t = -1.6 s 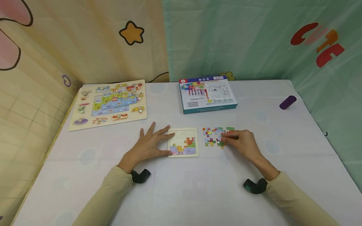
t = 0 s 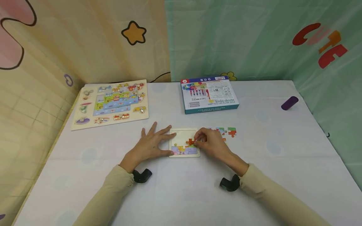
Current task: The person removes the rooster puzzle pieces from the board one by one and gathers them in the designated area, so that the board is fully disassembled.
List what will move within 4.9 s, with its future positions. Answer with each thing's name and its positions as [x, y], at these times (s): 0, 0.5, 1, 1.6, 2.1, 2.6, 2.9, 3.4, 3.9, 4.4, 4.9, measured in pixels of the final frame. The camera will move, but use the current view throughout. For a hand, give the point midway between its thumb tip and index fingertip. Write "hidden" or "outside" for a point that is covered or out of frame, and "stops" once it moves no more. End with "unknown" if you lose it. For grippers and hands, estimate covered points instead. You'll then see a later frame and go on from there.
orange puzzle piece: [191, 142] [190, 142] [190, 141] [214, 140] [231, 142] stops
right hand: [194, 142] [194, 143] [192, 140] [217, 138] [236, 139] [236, 140] [237, 141] [235, 137] [203, 144] [178, 149] [178, 149]

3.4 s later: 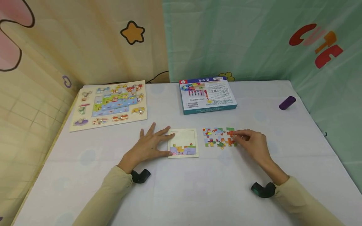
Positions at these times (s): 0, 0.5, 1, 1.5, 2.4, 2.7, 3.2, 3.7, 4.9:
purple and pink corner puzzle piece: [174, 151] [174, 151] [174, 151] [174, 151] [174, 150] [181, 150] [206, 155] [210, 156] [210, 156]
right hand: [233, 137] [202, 144] [177, 149] [177, 150] [176, 148] [183, 148] [210, 153] [214, 154] [211, 151]

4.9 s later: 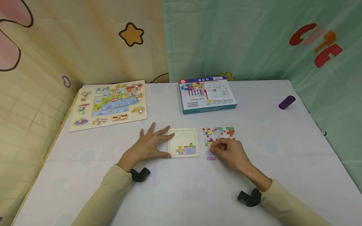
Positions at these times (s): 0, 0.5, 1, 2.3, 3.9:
purple and yellow puzzle piece: [182, 150] [182, 150] [182, 150] [182, 150] [219, 152]
right hand: [211, 150] [192, 148] [185, 151] [186, 150] [224, 154]

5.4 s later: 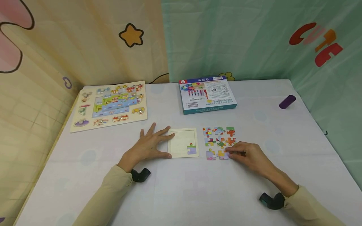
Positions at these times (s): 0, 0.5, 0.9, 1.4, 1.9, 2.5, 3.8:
purple and green corner puzzle piece: [192, 149] [192, 149] [192, 149] [191, 150] [192, 149] [211, 149] hidden
right hand: [228, 155] [216, 151] [196, 150] [190, 149] [192, 146] [212, 146] unknown

